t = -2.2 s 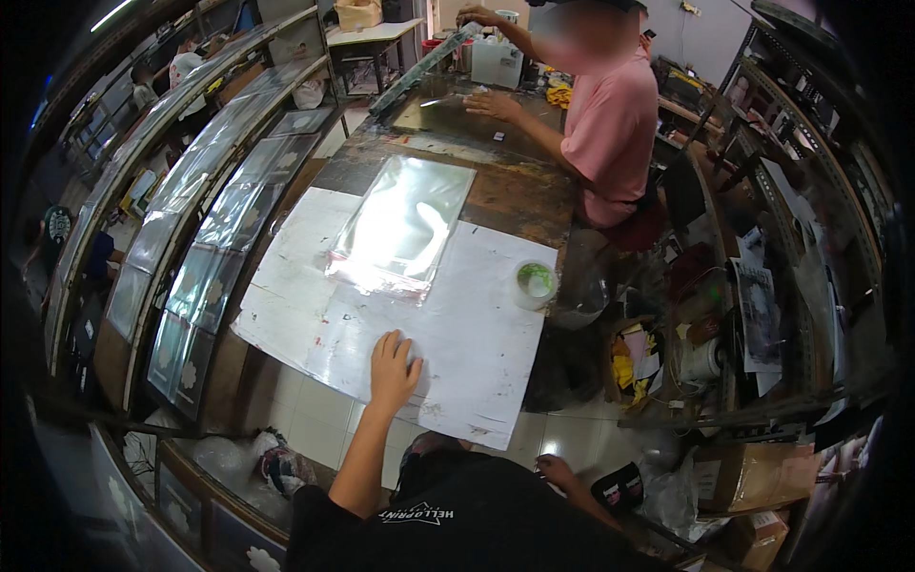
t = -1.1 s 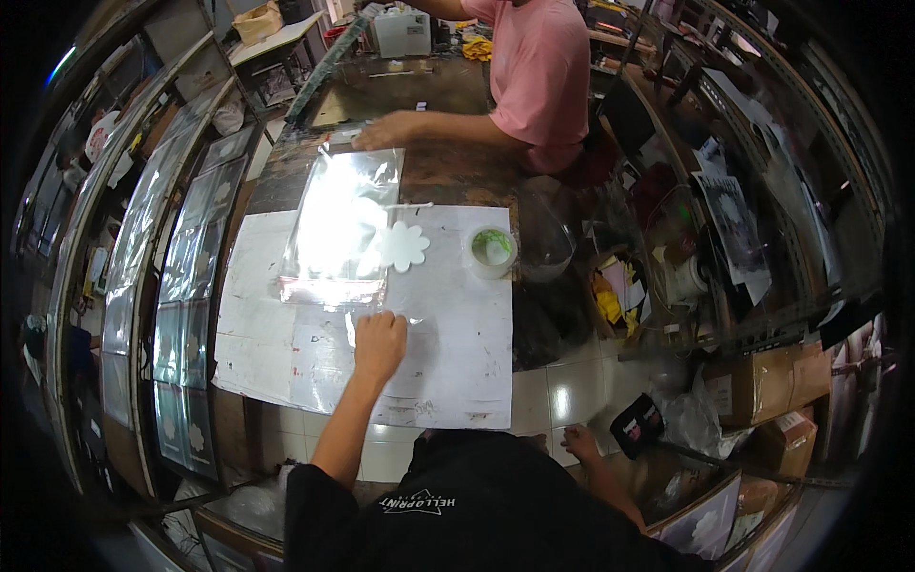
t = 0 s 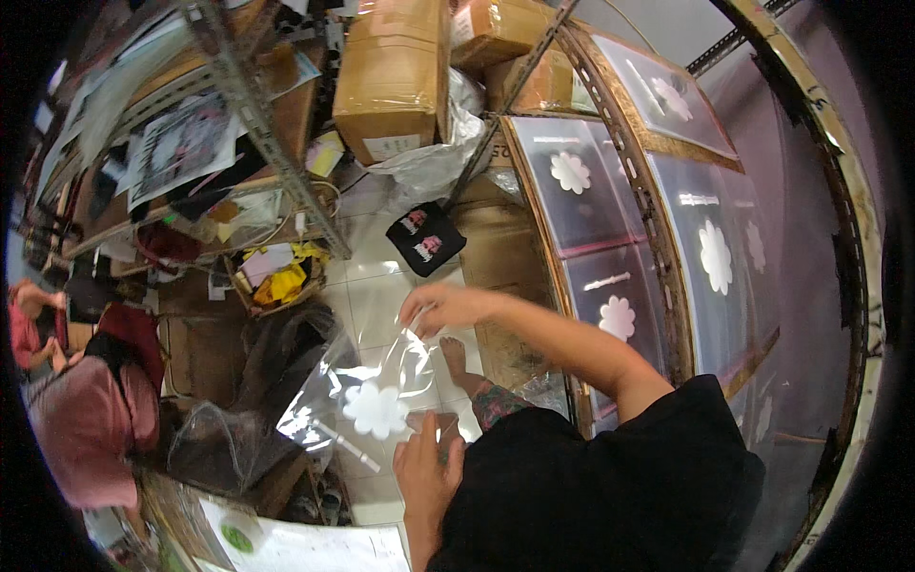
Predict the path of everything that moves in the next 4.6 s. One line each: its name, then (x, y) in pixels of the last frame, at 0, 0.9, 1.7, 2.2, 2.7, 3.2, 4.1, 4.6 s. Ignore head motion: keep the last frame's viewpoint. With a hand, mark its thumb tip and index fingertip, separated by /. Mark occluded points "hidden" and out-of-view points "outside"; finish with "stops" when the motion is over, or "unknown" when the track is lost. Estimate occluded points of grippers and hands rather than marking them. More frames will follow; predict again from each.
clear plastic bag with white flower print: (372, 405) (623, 177) (633, 177) (627, 175) (627, 175) hidden hidden hidden
left hand: (457, 441)/(426, 411) (430, 447)/(428, 448) (429, 443)/(427, 443) (430, 445)/(428, 443) (427, 446)/(416, 436) outside outside outside
right hand: (424, 324)/(405, 319) (674, 236)/(684, 226) (676, 233)/(687, 226) (661, 235)/(661, 234) (590, 221)/(588, 211) (419, 408)/(412, 404) (439, 416)/(435, 411) (452, 409)/(451, 404)

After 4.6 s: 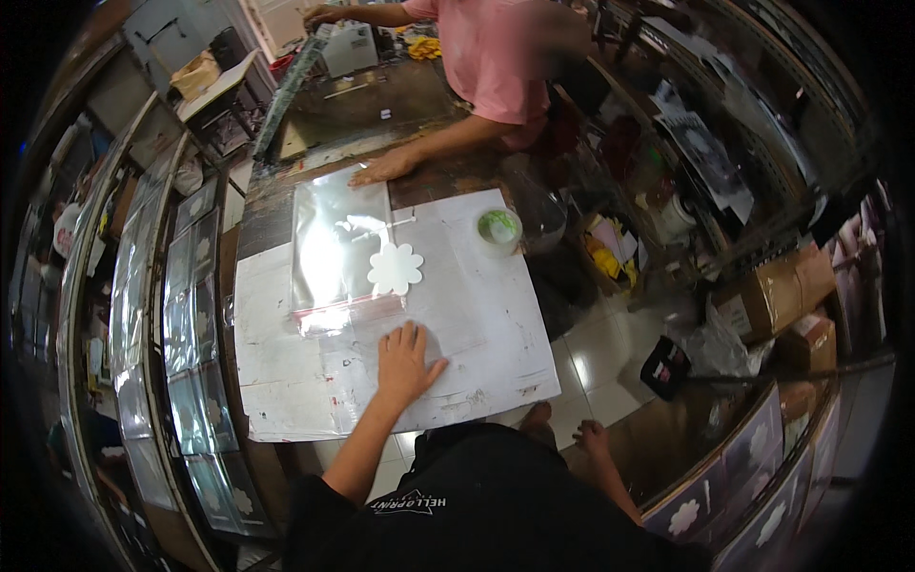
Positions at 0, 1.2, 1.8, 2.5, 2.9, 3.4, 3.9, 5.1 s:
clear plastic bag with white flower print: (390, 267) (608, 366) (726, 383) (756, 438) stops
left hand: (442, 360)/(422, 330) (621, 412)/(618, 403) (522, 327)/(520, 313) (513, 334)/(501, 325) (509, 332)/(495, 326) (513, 332)/(500, 325) (523, 337)/(510, 328) (384, 359)/(385, 347)
right hand: (582, 423)/(581, 421) (625, 400)/(623, 388) (747, 424)/(755, 411) (717, 484)/(718, 498) (720, 485)/(719, 497) (721, 480)/(729, 485) (719, 470)/(726, 466) (550, 437)/(550, 428)

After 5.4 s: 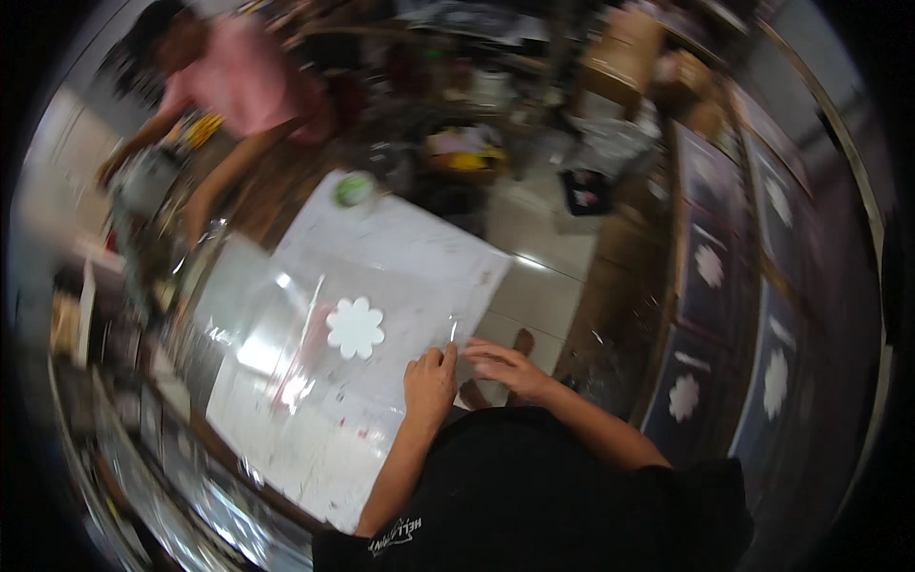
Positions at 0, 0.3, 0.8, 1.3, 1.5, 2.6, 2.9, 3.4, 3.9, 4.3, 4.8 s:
clear plastic bag with white flower print: (352, 327) (424, 321) (615, 271) (725, 287) (745, 294) (749, 295) (749, 295) hidden hidden hidden hidden
left hand: (449, 367)/(450, 354) (519, 369)/(521, 349) (426, 320)/(411, 305) (440, 314)/(413, 297) (457, 308)/(429, 288) (471, 320)/(448, 294) (453, 319)/(426, 295) (458, 332)/(445, 312) (345, 400)/(313, 382) (348, 390)/(319, 373) (326, 386)/(292, 370)
right hand: (481, 366)/(466, 352) (523, 331)/(509, 315) (690, 272)/(694, 246) (754, 348)/(766, 341) (756, 358)/(765, 360) (746, 366)/(748, 366) (746, 354)/(747, 352) (602, 305)/(597, 300) (515, 373)/(510, 368) (528, 379)/(525, 373) (519, 383)/(515, 377)

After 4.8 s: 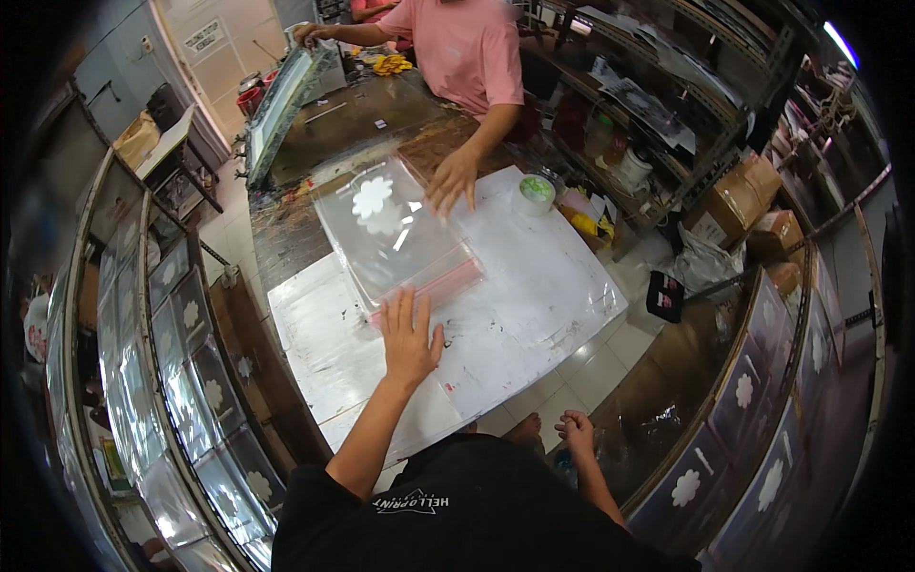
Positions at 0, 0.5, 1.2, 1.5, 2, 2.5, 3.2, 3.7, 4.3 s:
clear plastic bag with white flower print: (372, 199) (438, 290) (625, 391) (662, 385) (734, 348) (731, 406) (734, 401) (744, 391) (744, 391)
left hand: (438, 328)/(424, 296) (477, 364)/(478, 349) (610, 457)/(612, 444) (628, 434)/(640, 412) (538, 324)/(536, 301) (537, 319)/(529, 298) (540, 318)/(531, 297) (541, 317)/(533, 298) (550, 317)/(551, 298)
right hand: (567, 418)/(564, 413) (561, 424)/(557, 415) (624, 438)/(624, 430) (666, 421)/(673, 405) (742, 401)/(749, 394) (709, 464)/(710, 460) (713, 457)/(715, 455) (708, 434)/(710, 431) (665, 415)/(667, 409)

